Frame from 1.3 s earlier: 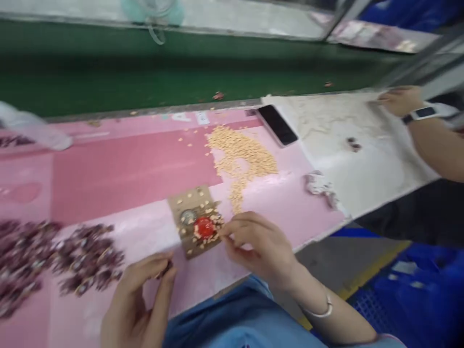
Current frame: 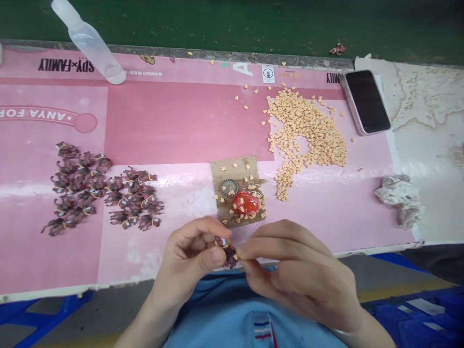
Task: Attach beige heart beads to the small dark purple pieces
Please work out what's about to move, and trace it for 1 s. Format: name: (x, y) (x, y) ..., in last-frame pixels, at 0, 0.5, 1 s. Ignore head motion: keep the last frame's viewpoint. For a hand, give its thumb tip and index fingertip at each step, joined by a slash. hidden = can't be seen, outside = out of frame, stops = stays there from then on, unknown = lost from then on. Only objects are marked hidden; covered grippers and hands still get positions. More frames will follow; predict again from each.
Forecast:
small dark purple piece: (227, 251) (230, 222) (168, 43)
beige heart bead: (236, 256) (239, 224) hidden
left hand: (224, 249)/(225, 238) (231, 222)/(221, 212) (180, 17)/(172, 17)
right hand: (238, 249)/(260, 290) (275, 224)/(269, 229) (366, 221)/(374, 223)

